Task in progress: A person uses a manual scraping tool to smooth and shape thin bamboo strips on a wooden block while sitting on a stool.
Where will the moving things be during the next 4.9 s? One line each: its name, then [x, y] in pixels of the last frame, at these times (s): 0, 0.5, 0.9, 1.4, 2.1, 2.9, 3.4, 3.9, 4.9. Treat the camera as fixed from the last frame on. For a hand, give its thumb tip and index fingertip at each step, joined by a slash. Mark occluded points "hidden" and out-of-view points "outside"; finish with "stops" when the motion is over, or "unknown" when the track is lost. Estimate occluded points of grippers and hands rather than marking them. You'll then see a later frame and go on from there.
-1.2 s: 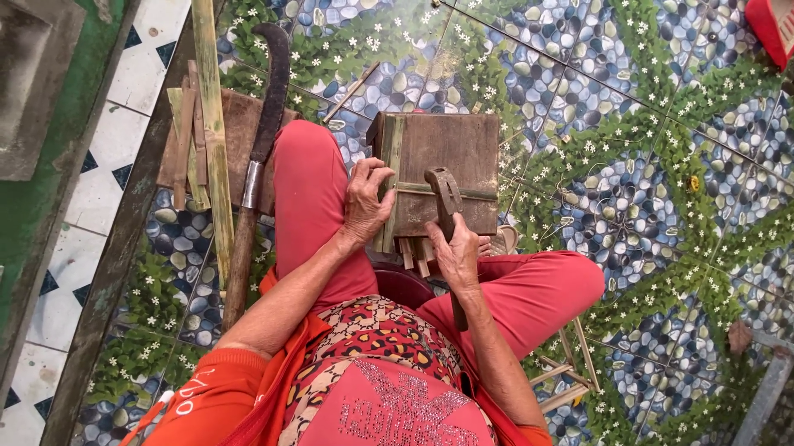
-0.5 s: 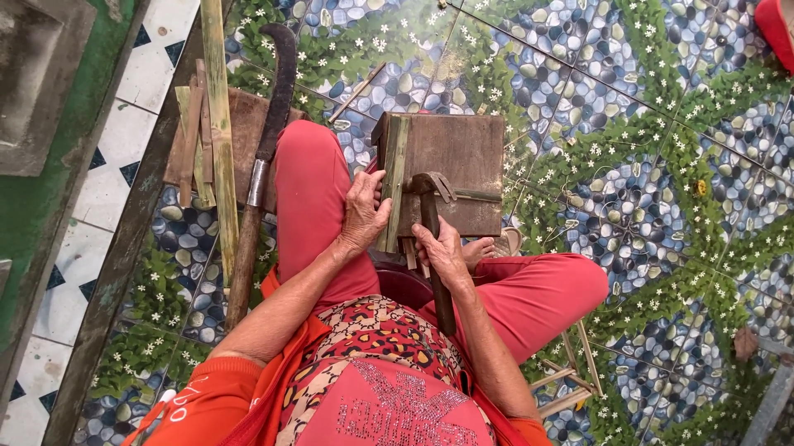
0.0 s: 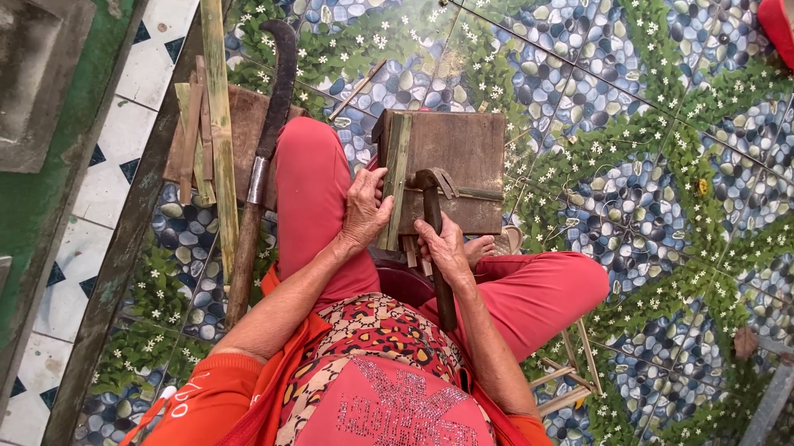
left hand: [389, 197]/[386, 170] [401, 187]/[402, 176] [399, 184]/[398, 183] [398, 182]/[399, 186] [400, 185]/[399, 183] [400, 183]/[399, 184] [400, 185]/[397, 185] [398, 181]/[396, 184] [404, 197]/[401, 170]

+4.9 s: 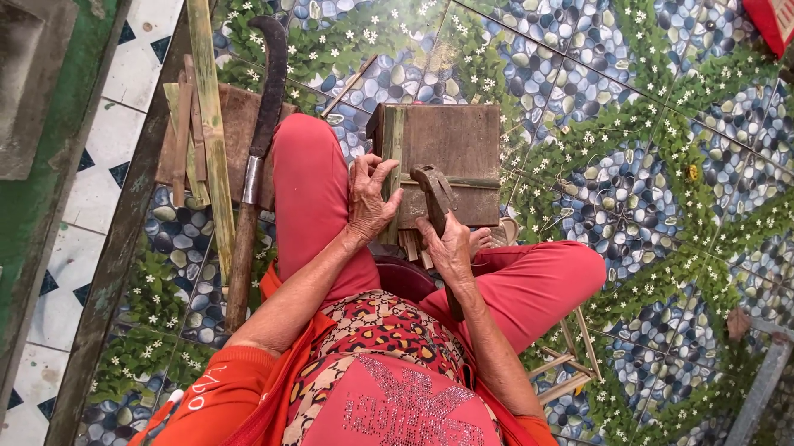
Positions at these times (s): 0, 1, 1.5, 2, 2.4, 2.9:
claw hammer with dark handle: [440, 227] [434, 225] [434, 222] [434, 197] stops
right hand: [423, 213]/[428, 222] [414, 215]/[422, 219] [416, 213]/[423, 218] [410, 184]/[419, 192] stops

